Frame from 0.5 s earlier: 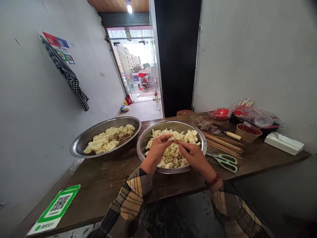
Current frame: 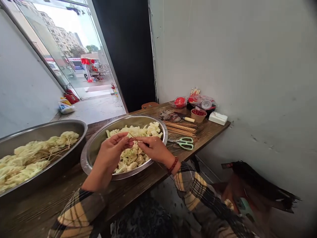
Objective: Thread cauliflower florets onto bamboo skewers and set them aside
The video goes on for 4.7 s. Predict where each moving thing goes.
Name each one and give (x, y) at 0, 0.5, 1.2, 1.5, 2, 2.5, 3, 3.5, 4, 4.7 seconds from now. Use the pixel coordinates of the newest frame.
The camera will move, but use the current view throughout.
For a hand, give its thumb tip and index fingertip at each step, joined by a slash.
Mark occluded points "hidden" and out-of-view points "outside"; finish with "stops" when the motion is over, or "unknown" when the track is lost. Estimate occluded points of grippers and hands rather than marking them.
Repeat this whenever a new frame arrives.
bamboo skewer: (136, 139) (131, 145) (130, 145) (130, 146) (131, 146) (134, 147) (133, 148) (135, 148) (139, 142) (138, 144)
small cauliflower floret: (131, 138) (124, 142) (123, 141) (124, 143) (126, 144) (129, 146) (129, 147) (129, 147) (137, 140) (137, 142)
left hand: (129, 137)/(127, 135) (123, 139)/(123, 137) (120, 139)/(121, 138) (121, 140)/(121, 139) (124, 141)/(124, 141) (127, 142)/(128, 144) (131, 142)/(131, 146) (130, 141)/(132, 148) (134, 147)/(136, 148) (130, 155)/(131, 153)
right hand: (138, 144)/(131, 139) (137, 150)/(130, 144) (137, 151)/(129, 144) (137, 151)/(129, 145) (138, 150)/(132, 147) (139, 150)/(134, 147) (137, 149)/(134, 149) (138, 149)/(135, 151) (142, 142)/(140, 144) (140, 144)/(138, 146)

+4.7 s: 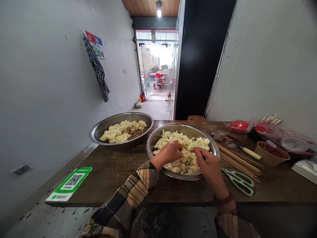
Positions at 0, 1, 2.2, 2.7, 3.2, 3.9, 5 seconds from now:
bamboo skewer: (192, 149) (184, 148) (186, 147) (185, 148) (186, 149) (187, 147) (195, 148)
small cauliflower floret: (192, 146) (186, 150) (188, 150) (187, 150) (187, 150) hidden hidden
pale green cauliflower floret: hidden (177, 136) (180, 137) (182, 141) (182, 143) (187, 142) (193, 143)
left hand: (180, 154)/(181, 153) (179, 141)/(178, 132) (181, 143)/(180, 131) (183, 139)/(183, 143) (183, 139)/(180, 145) (186, 140)/(185, 146) (186, 144)/(186, 142)
right hand: (196, 150)/(191, 150) (189, 154)/(184, 157) (190, 153)/(186, 157) (189, 153)/(185, 157) (190, 154)/(185, 157) (188, 153)/(185, 155) (195, 153)/(190, 156)

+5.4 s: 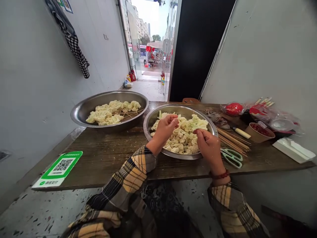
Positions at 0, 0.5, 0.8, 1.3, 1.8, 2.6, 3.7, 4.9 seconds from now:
bamboo skewer: (197, 126) (209, 122) (210, 120) (209, 119) (196, 121) (195, 122) stops
pale green cauliflower floret: (198, 122) (210, 119) (211, 118) (211, 117) (196, 119) (196, 121) stops
white cauliflower floret: hidden hidden (185, 118) (190, 111) (191, 106) (192, 112) (189, 107) (192, 107)
left hand: (178, 120)/(179, 118) (186, 127)/(187, 128) (184, 118)/(185, 116) (190, 112)/(187, 115) (189, 104)/(188, 103) (192, 106)/(194, 105) (188, 106)/(184, 108) (189, 109)/(186, 106)
right hand: (198, 132)/(192, 134) (211, 128)/(202, 130) (213, 128)/(203, 129) (211, 129)/(202, 130) (199, 129)/(194, 134) (199, 129)/(192, 133) (196, 131)/(190, 136) (196, 130)/(190, 133)

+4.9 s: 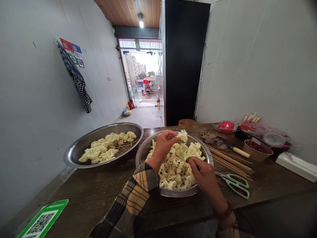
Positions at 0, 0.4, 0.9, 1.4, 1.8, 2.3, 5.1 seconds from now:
bamboo skewer: (188, 153) (188, 152) (189, 152) (190, 151) (188, 151) (188, 151) (105, 221)
white cauliflower floret: (182, 136) (182, 136) (185, 138) (190, 142) (188, 143) (189, 143) hidden
green-handled scissors: (233, 182) (233, 182) (233, 182) (233, 182) (233, 182) (233, 182) outside
left hand: (180, 139)/(177, 136) (180, 139)/(177, 136) (181, 141)/(179, 139) (186, 142)/(184, 141) (186, 140)/(186, 146) (188, 141)/(185, 144) (97, 219)/(100, 213)
right hand: (190, 160)/(185, 163) (190, 161)/(185, 164) (191, 160)/(186, 164) (193, 159)/(187, 160) (191, 159)/(188, 164) (190, 159)/(185, 161) outside

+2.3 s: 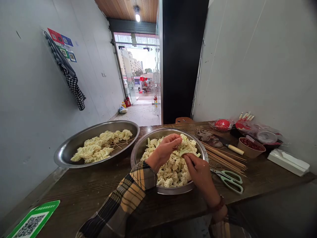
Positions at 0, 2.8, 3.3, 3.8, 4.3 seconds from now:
bamboo skewer: (184, 149) (97, 222) outside outside outside
green-handled scissors: (227, 178) outside outside outside outside
left hand: (184, 139)/(181, 142) (88, 221)/(92, 215) outside outside outside
right hand: (186, 157)/(181, 159) outside outside outside outside

